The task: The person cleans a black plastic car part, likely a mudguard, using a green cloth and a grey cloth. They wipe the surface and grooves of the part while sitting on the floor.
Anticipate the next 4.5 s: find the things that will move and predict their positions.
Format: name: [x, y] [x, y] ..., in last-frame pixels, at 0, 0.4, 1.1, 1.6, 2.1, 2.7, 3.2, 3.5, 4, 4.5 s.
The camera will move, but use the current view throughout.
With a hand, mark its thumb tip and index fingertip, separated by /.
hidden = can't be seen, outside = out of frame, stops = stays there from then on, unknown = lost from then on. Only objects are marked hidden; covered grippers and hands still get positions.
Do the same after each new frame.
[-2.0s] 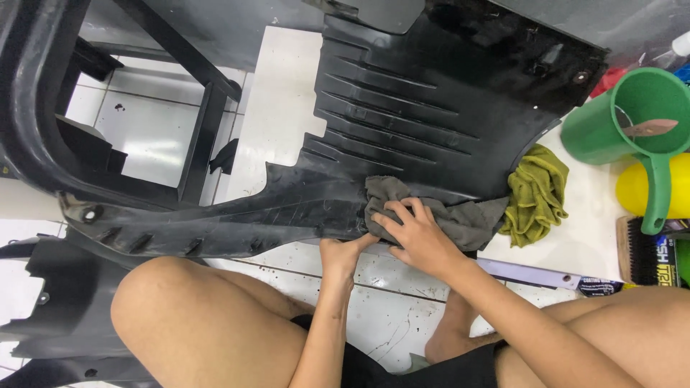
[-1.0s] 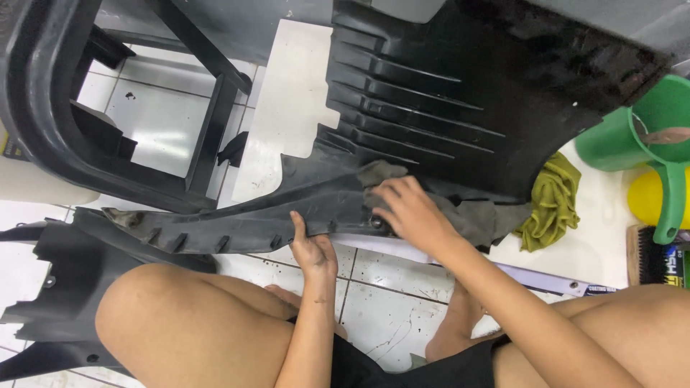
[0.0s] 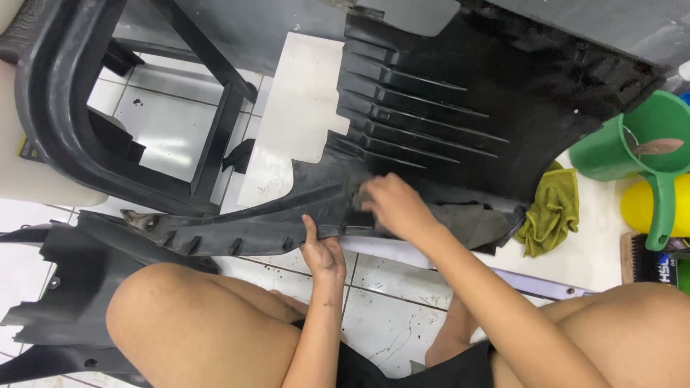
grey cloth: [447, 219] [423, 218] [433, 217] [425, 218] [417, 213] [367, 206] [416, 205] [397, 208] stops
left hand: [305, 211]/[306, 207] [306, 212]/[313, 205] [305, 212]/[307, 206] [299, 217]/[309, 206] [292, 222]/[327, 213] [299, 223]/[328, 211] [315, 228]/[332, 223] [301, 222]/[322, 215] [307, 229]/[326, 224] [309, 223]/[324, 224]
right hand: [356, 219]/[358, 204] [333, 221]/[331, 206] [361, 216]/[352, 198] [343, 221]/[327, 208] [332, 221]/[312, 215] [289, 226]/[268, 221] [362, 203]/[356, 187] [324, 195]/[318, 181] [327, 188]/[321, 174] [324, 191]/[314, 177]

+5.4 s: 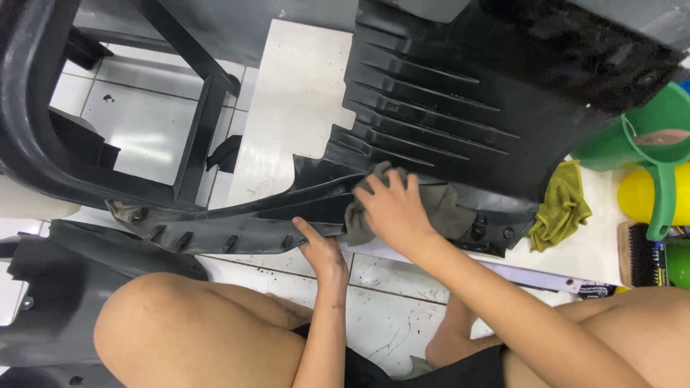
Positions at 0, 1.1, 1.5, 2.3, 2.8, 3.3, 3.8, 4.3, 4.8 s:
black plastic body panel: [433, 142] [428, 140] [434, 144] [429, 136] [426, 132] [425, 139] [425, 137] [416, 136] [416, 137]
grey cloth: [420, 207] [425, 198] [420, 197] [426, 173] [448, 180] [441, 188] [444, 187] [441, 185] [439, 184]
left hand: [300, 220]/[308, 224] [301, 222]/[306, 227] [292, 211]/[300, 216] [297, 211]/[300, 214] [300, 213]/[299, 220] [299, 215]/[298, 222] [300, 211]/[298, 222] [299, 223]/[298, 232] [298, 218]/[304, 241]
right hand: [373, 210]/[362, 195] [374, 253]/[369, 234] [363, 254]/[360, 238] [438, 207]/[429, 205] [437, 227]/[427, 224] [418, 238]/[407, 239] [447, 244]/[444, 246] [432, 241]/[425, 235] [460, 227]/[460, 225]

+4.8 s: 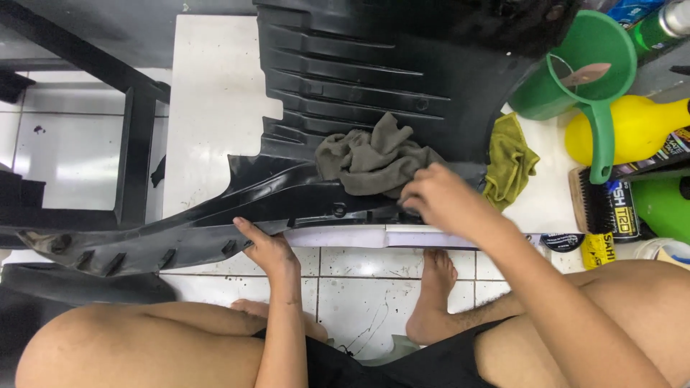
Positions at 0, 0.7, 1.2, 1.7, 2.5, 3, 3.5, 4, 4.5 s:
black plastic body panel: [350, 116] [354, 122] [351, 123] [350, 124] [348, 124] [347, 126] stops
grey cloth: [377, 162] [418, 164] [429, 169] [601, 162] [497, 189] stops
right hand: [404, 202]/[406, 199] [432, 163]/[436, 142] [452, 131]/[451, 133] [671, 141]/[674, 139] [420, 226]/[411, 227] [406, 224]/[394, 225] [416, 220]/[399, 219] [412, 224]/[395, 226] [412, 222]/[396, 225]

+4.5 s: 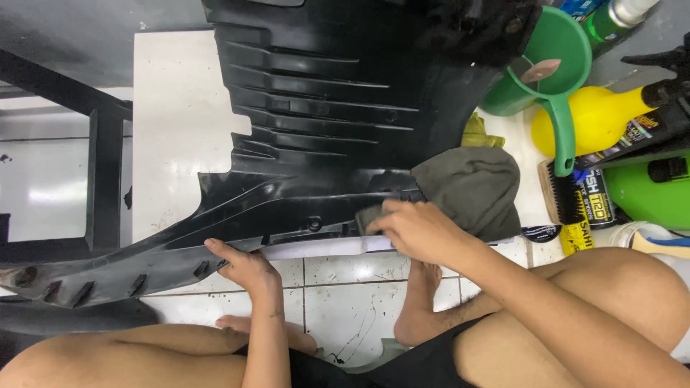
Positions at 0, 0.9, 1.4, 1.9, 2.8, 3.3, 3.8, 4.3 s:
black plastic body panel: [320, 138] [316, 141] [313, 139] [307, 144] [301, 159] [299, 158] [294, 163] [292, 161]
grey cloth: [466, 192] [474, 185] [475, 185] [479, 185] [472, 187] [458, 195] [456, 208] [506, 182]
left hand: [213, 247]/[225, 255] [197, 240]/[214, 242] [239, 215]/[247, 203] [236, 229]/[240, 225] [223, 241]/[223, 241] [220, 244]/[222, 244] [211, 246]/[213, 253] [209, 247]/[211, 246]
right hand: [388, 226]/[373, 230] [405, 185]/[379, 172] [396, 177]/[384, 160] [406, 175]/[397, 170] [433, 158]/[404, 124] [453, 153]/[478, 154] [447, 173]/[441, 169] [559, 133]/[532, 111]

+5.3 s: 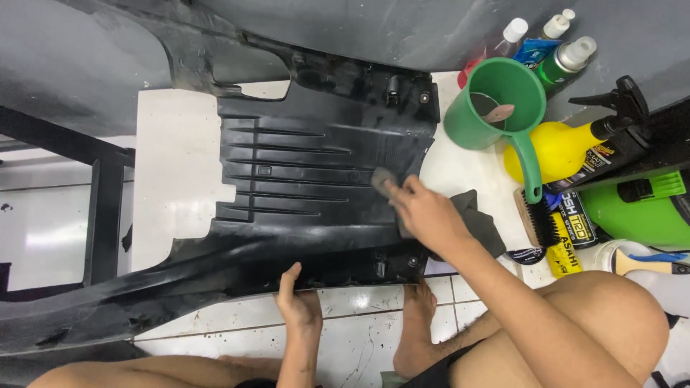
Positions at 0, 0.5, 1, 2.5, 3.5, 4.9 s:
left hand: [297, 266]/[298, 267] [306, 283]/[293, 301] [306, 283]/[287, 301] [299, 282]/[291, 269] [294, 286]/[285, 271] [296, 280]/[286, 296]
right hand: [395, 208]/[385, 187] [403, 223]/[386, 202] [405, 220]/[384, 202] [424, 257]/[416, 250] [436, 259]/[429, 252] [440, 250]/[426, 245]

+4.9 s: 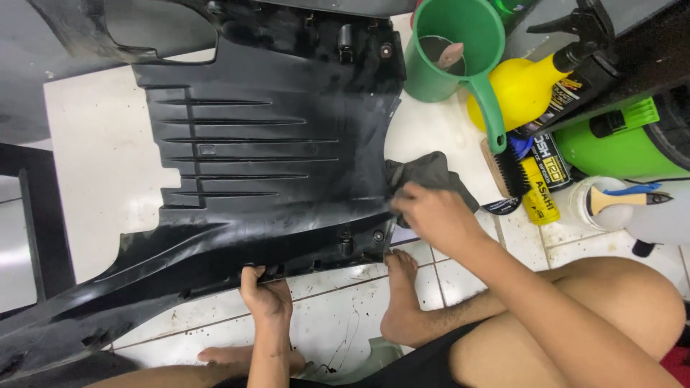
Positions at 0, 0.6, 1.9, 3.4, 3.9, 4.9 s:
grey cloth: [429, 183] [428, 180] [431, 184] [413, 190] stops
left hand: [262, 269]/[253, 287] [264, 267]/[256, 284] [263, 265]/[259, 268] [263, 266]/[263, 266] stops
right hand: [406, 216]/[391, 213] [385, 199]/[380, 197] [381, 170]/[365, 142] [384, 124]/[390, 89] [384, 116]/[388, 87] [387, 106]/[389, 82]

